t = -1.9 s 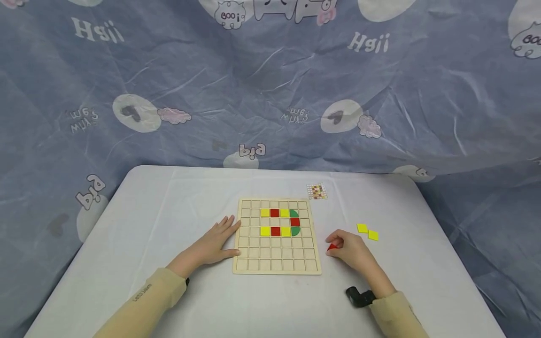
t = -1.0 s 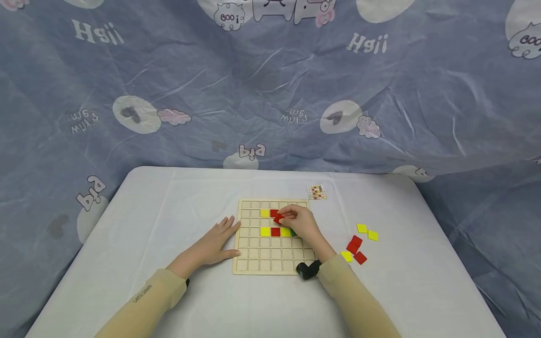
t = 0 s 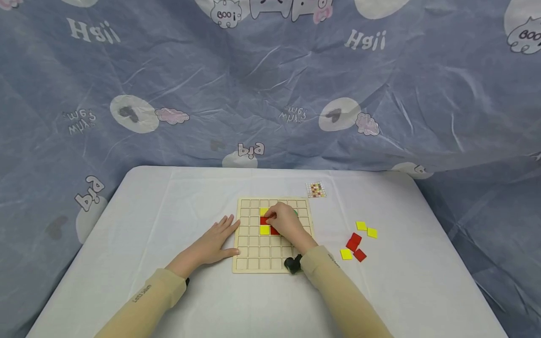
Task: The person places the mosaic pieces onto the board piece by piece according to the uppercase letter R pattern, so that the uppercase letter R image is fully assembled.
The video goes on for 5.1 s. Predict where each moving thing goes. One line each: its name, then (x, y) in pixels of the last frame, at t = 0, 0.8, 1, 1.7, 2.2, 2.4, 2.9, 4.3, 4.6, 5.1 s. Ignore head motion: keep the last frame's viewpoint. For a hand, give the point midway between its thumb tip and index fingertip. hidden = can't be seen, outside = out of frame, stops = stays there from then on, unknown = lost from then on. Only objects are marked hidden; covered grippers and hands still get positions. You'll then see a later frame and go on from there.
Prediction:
red square tile: (356, 238) (356, 238) (356, 238) (354, 238) (356, 236) (346, 229) (288, 232) (264, 239) stops
right hand: (271, 220) (325, 219) (346, 226) (362, 240) (362, 238) (350, 229) (293, 232) (289, 233) (321, 231) (347, 248)

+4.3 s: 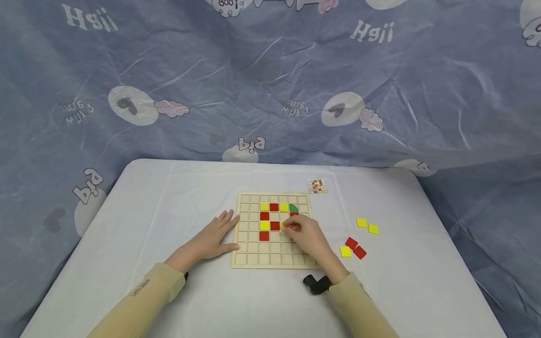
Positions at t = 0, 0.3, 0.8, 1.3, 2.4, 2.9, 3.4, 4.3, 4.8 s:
yellow square tile: (346, 251) (346, 251) (346, 251) (344, 248) (306, 237) (269, 243) (264, 246) stops
right hand: (289, 229) (322, 228) (348, 245) (347, 251) (311, 239) (274, 243) (270, 247) (299, 233) (349, 235)

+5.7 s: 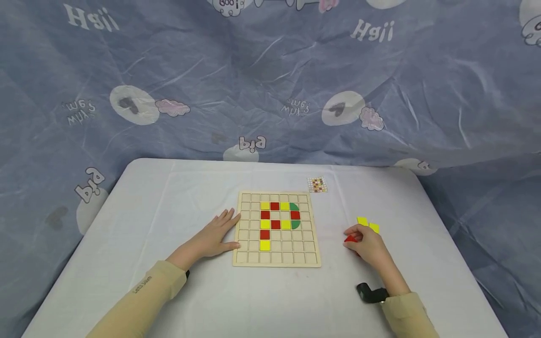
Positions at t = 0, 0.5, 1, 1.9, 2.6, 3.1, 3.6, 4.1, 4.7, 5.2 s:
red square tile: (351, 239) (322, 241) (278, 250) (265, 258) stops
yellow square tile: (363, 222) (363, 222) (363, 222) (363, 222) (363, 222) (362, 221) (362, 220) (361, 221) (342, 217) (287, 227)
right hand: (352, 241) (325, 238) (283, 247) (268, 256) (284, 245) (350, 216) (365, 221) (365, 224) (348, 219) (297, 227)

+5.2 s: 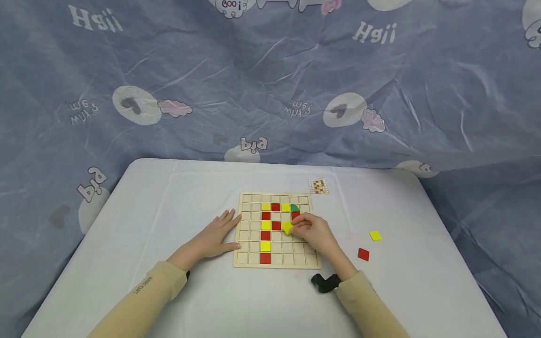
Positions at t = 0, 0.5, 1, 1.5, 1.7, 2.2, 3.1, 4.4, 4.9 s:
red square tile: (363, 253) (363, 253) (363, 253) (363, 253) (363, 253) (363, 254) (345, 242) (288, 247) (287, 247)
yellow square tile: (287, 228) (278, 234) stops
right hand: (297, 229) (286, 233) (284, 236) (308, 223) (335, 220) (368, 248) (352, 245) (293, 246) (331, 224)

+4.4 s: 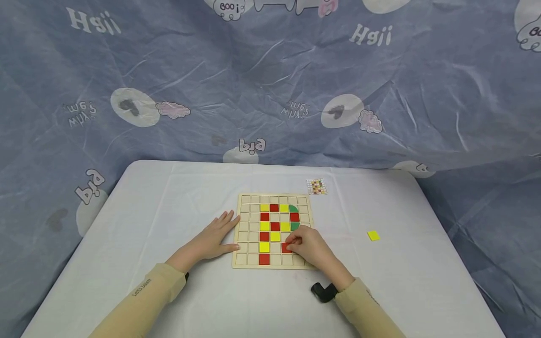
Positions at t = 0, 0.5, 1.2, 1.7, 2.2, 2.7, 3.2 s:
yellow square tile: (374, 236) (374, 236) (374, 233) (372, 235) (336, 229) (304, 248) (299, 260)
right hand: (292, 247) (330, 225) (377, 230) (379, 236) (346, 232) (312, 249) (305, 259)

